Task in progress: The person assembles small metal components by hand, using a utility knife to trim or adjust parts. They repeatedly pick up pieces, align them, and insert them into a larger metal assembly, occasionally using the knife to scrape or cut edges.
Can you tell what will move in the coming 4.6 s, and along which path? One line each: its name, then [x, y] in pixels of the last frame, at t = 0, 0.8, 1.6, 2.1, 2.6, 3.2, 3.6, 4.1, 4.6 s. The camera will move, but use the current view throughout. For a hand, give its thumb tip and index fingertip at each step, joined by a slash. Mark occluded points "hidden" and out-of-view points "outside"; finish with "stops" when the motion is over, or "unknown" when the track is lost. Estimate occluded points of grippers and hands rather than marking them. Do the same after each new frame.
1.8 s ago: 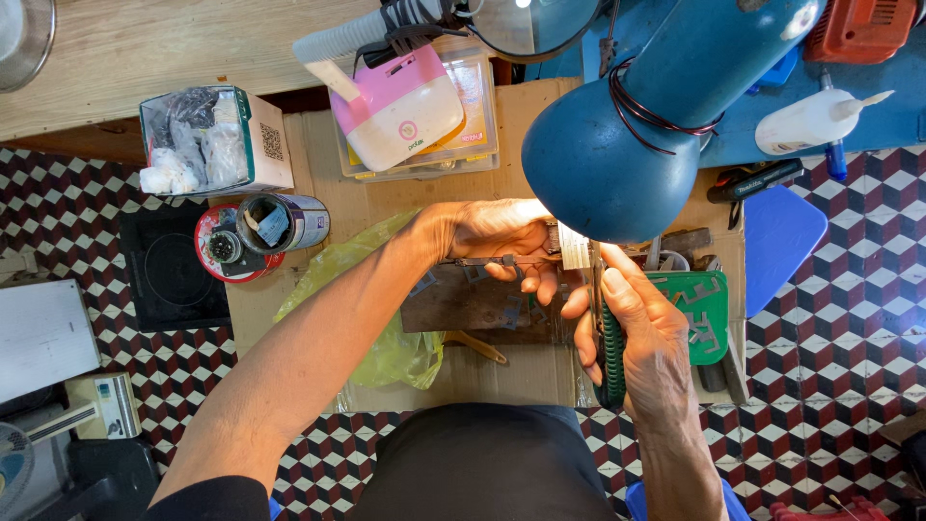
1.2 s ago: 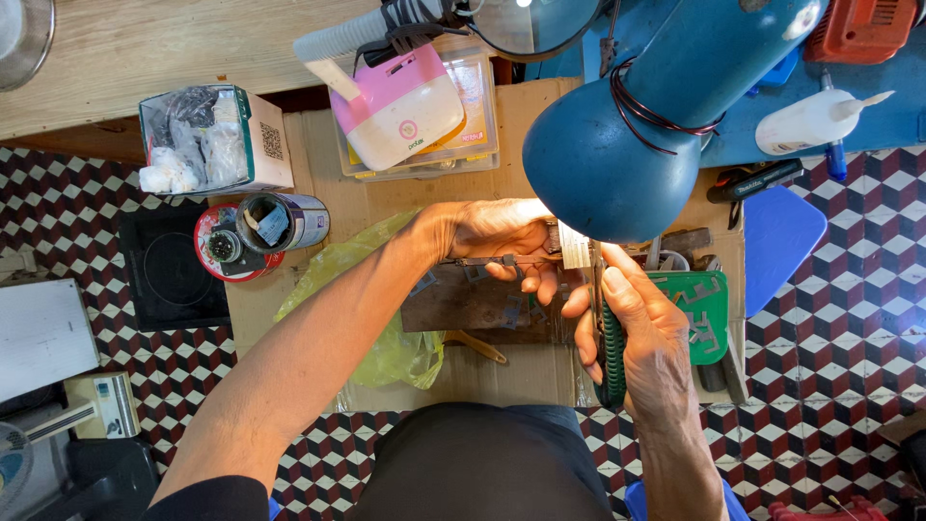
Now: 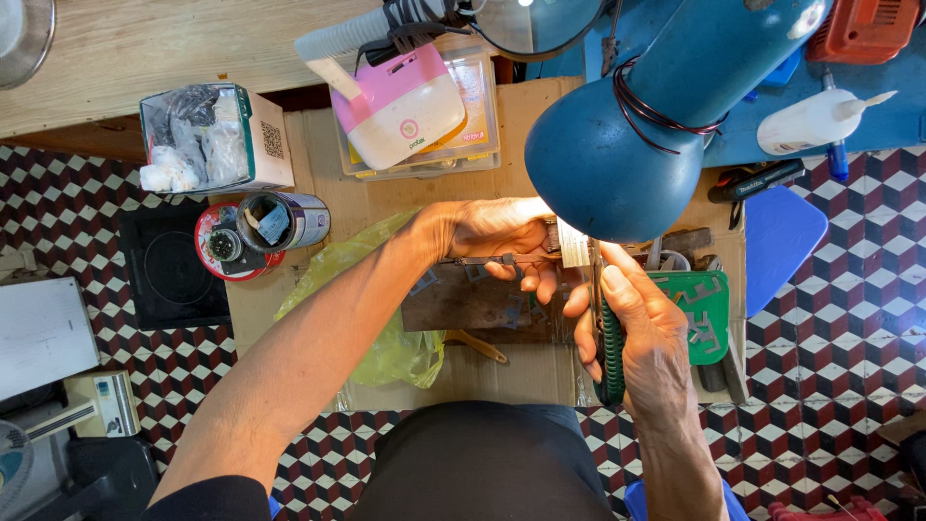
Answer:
small transformer with laminated metal core: [572, 245] [573, 245] [568, 246] [557, 247] [530, 274] [524, 295] [520, 305] [512, 302] [534, 294]
green-handled utility knife: [608, 334] [609, 337] [601, 338] [589, 334] [568, 355] [562, 373] [558, 382] [553, 395] [570, 396]
left hand: [573, 199]/[574, 284] [574, 202]/[576, 283] [568, 201]/[574, 282] [557, 208]/[567, 278] [529, 240]/[534, 313] [527, 261]/[534, 325] [519, 269]/[526, 331] [497, 282]/[516, 305] [517, 289]/[534, 295]
right hand: [617, 274]/[595, 235] [618, 275]/[598, 237] [602, 280]/[595, 236] [586, 286]/[583, 237] [564, 305]/[547, 268] [557, 320]/[542, 287] [552, 330]/[534, 297] [556, 347]/[542, 299] [571, 347]/[558, 300]

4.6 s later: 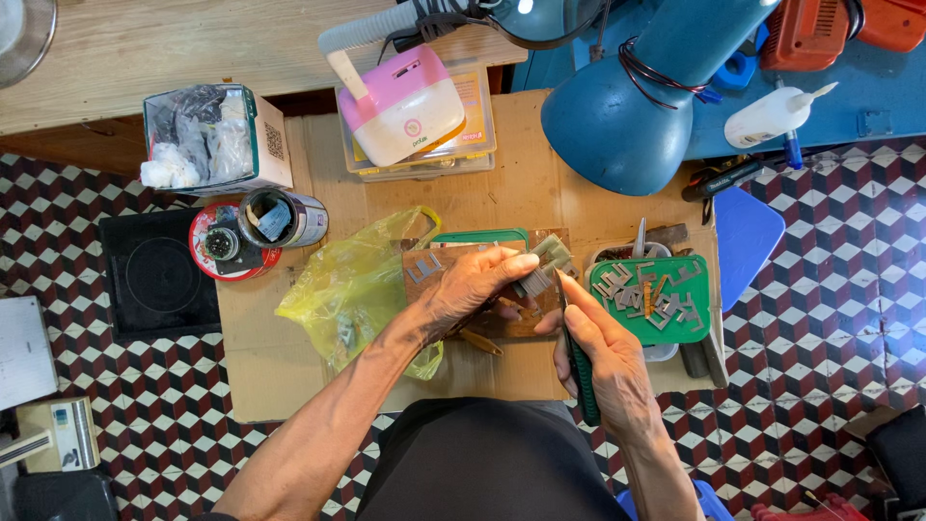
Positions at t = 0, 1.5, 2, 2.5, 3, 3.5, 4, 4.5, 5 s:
small transformer with laminated metal core: [541, 268] [546, 245] [545, 246] [545, 247] [546, 251] [548, 252] [541, 256] [536, 257] [545, 237]
green-handled utility knife: [579, 359] [587, 347] [587, 348] [588, 349] [586, 349] [590, 352] [587, 353] [596, 354] [596, 337]
left hand: [528, 259]/[539, 273] [559, 271]/[547, 218] [558, 270]/[546, 218] [557, 271]/[543, 222] [558, 273]/[545, 228] [561, 274]/[547, 229] [552, 277]/[541, 231] [549, 280]/[540, 238] [556, 262]/[546, 208]
right hand: [579, 311]/[563, 275] [589, 295]/[570, 261] [590, 296]/[571, 259] [588, 297]/[570, 263] [584, 300]/[570, 267] [587, 301]/[574, 267] [580, 304]/[567, 269] [585, 308]/[567, 271] [588, 293]/[574, 257]

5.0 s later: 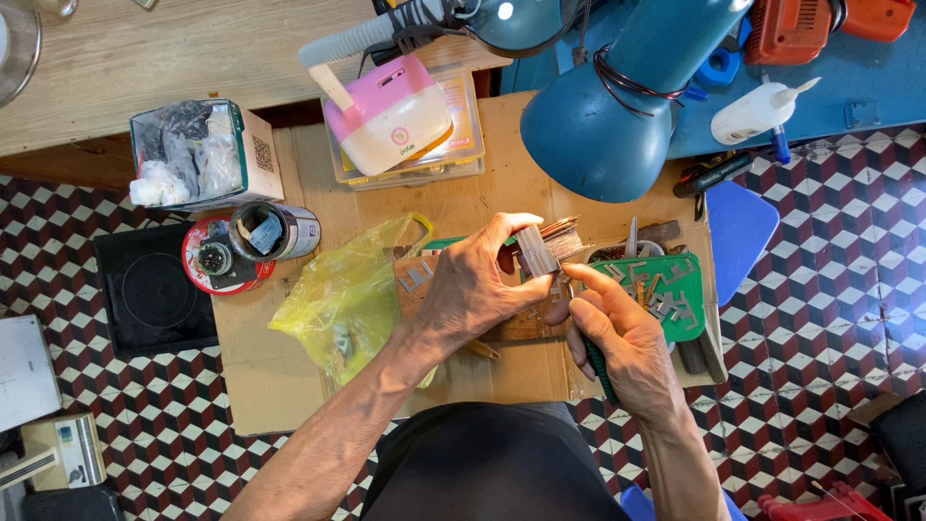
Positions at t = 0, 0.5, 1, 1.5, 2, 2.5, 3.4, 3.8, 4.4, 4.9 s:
small transformer with laminated metal core: [537, 250] [542, 219] [539, 216] [528, 226] [513, 235] [513, 243] [508, 255] [504, 259] [442, 256] [398, 305]
green-handled utility knife: [593, 349] [593, 322] [597, 321] [567, 304] [561, 309] [570, 325] hidden hidden [569, 374] [556, 369]
left hand: [549, 275]/[536, 221] [554, 243]/[542, 193] [552, 240]/[540, 196] [536, 250]/[524, 207] [517, 256]/[514, 223] [520, 263]/[513, 228] [517, 270]/[504, 237] [514, 272]/[502, 241] [451, 264]/[435, 245] [398, 317]/[383, 295]
right hand: [583, 304]/[569, 267] [584, 273]/[568, 239] [586, 270]/[569, 238] [568, 273]/[558, 250] [557, 280]/[539, 248] [558, 289]/[536, 260] [538, 303]/[534, 263] [549, 308]/[531, 274] [567, 331]/[557, 308] [548, 330]/[547, 316]

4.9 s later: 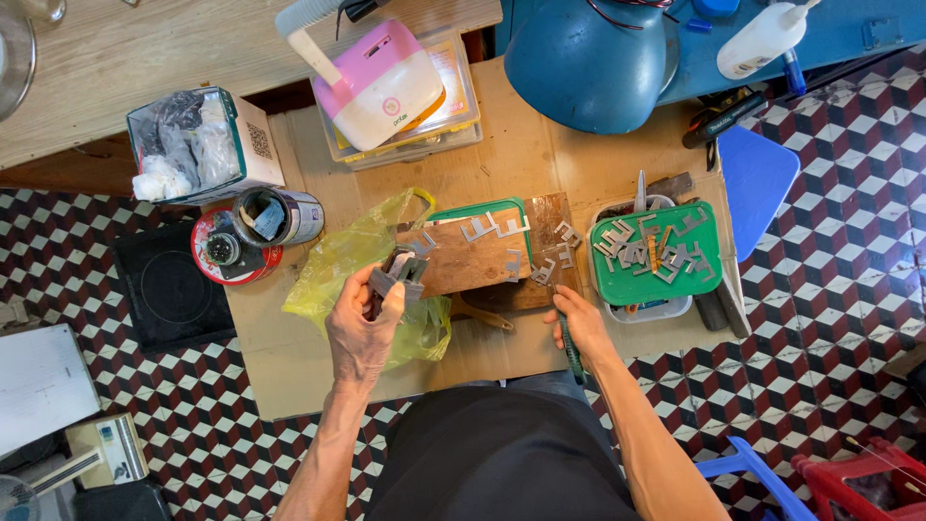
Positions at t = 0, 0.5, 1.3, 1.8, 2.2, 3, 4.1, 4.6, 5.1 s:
small transformer with laminated metal core: [399, 276] [380, 305] [411, 298] [485, 248] [535, 209] [542, 200] [521, 203] [524, 200] [528, 198]
green-handled utility knife: [569, 340] [540, 328] [578, 324] stops
thin E-shaped metal laminations: [509, 224] [509, 224] [476, 223] [582, 227] [619, 202] [604, 189] [593, 192] [593, 190] [590, 198]
left hand: [399, 288]/[385, 268] [392, 316]/[370, 295] [427, 317]/[399, 279] [492, 267]/[477, 223] [540, 231]/[528, 180] [549, 224]/[534, 172] [529, 224]/[511, 177] [533, 220]/[513, 175] [535, 218]/[518, 171]
right hand: [557, 300]/[557, 287] [548, 327]/[552, 312] [481, 226]/[490, 217] [592, 230]/[586, 210] [636, 199]/[637, 180] [608, 203]/[610, 178] [602, 204]/[607, 191] [600, 203]/[607, 178] [603, 207]/[611, 200]

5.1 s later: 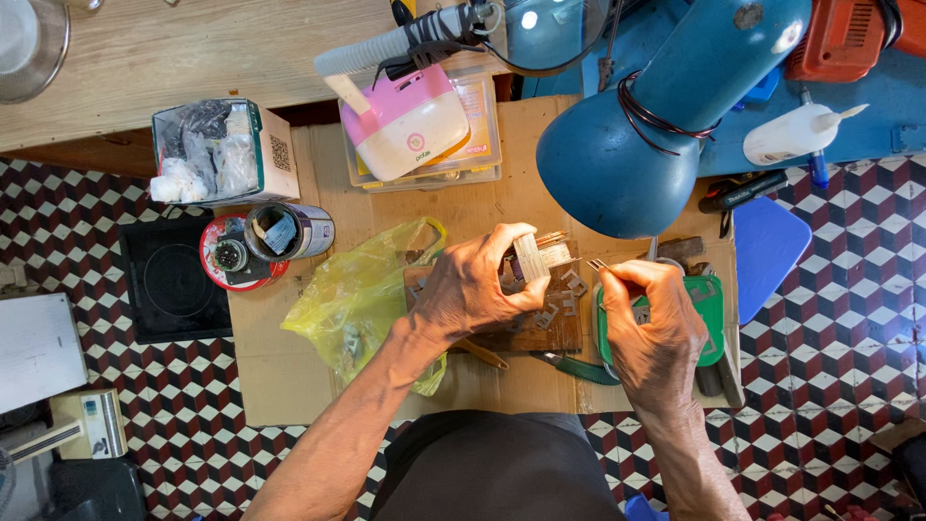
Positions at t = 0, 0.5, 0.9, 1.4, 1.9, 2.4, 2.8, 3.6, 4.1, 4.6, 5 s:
small transformer with laminated metal core: [535, 258] [532, 253] [528, 264] [518, 266] [519, 268] [534, 272] [535, 271] [536, 271] [537, 269] [537, 274] [537, 277]
thin E-shaped metal laminations: [598, 266] [602, 268] [606, 271] [593, 276] [580, 282] [567, 287] [561, 282] [555, 283] stops
left hand: [540, 277]/[528, 230] [542, 268]/[528, 235] [521, 272]/[521, 254] [527, 284]/[511, 249] [528, 285]/[513, 251] [526, 278]/[524, 265] [525, 276]/[524, 264] [527, 276]/[533, 265] [528, 276]/[533, 268] [525, 280]/[530, 264] [524, 287]/[531, 265]
right hand: [609, 278]/[618, 273] [611, 279]/[624, 273] [602, 283]/[607, 264] [555, 321]/[536, 274] [550, 319]/[538, 274] [575, 306]/[578, 281] [578, 308]/[572, 288] [559, 297]/[560, 286] [560, 293]/[564, 284] [568, 302]/[571, 283] [563, 307]/[571, 274]

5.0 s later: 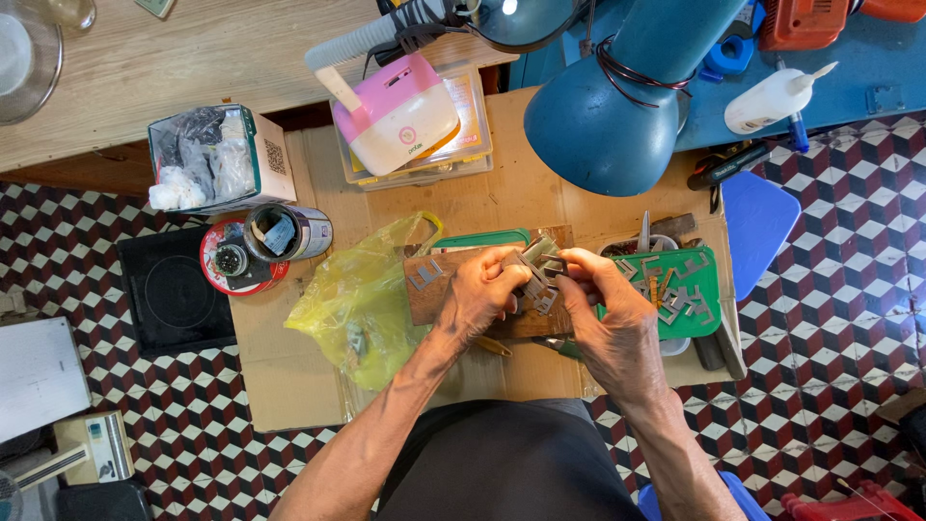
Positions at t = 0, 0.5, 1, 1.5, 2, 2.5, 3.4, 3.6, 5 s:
small transformer with laminated metal core: [534, 263] [534, 262] [533, 260] [534, 261] [532, 265] [535, 256] [547, 256] [581, 266] [539, 267]
thin E-shaped metal laminations: [548, 265] [542, 270] [538, 268] [542, 268] [543, 268] hidden hidden hidden [573, 275]
left hand: [523, 273]/[527, 253] [526, 271]/[525, 250] [527, 269]/[528, 253] [531, 274]/[531, 253] [535, 280]/[528, 251] [535, 279]/[531, 248] [527, 263]/[547, 252] [562, 287]/[567, 260] [556, 300]/[531, 245]
right hand: [561, 285]/[567, 253] [554, 286]/[557, 265] [548, 287]/[550, 276] [551, 286]/[556, 275] [556, 287]/[561, 276] [555, 292]/[558, 272] [569, 335]/[588, 291] [619, 340]/[639, 301] [586, 304]/[590, 279]

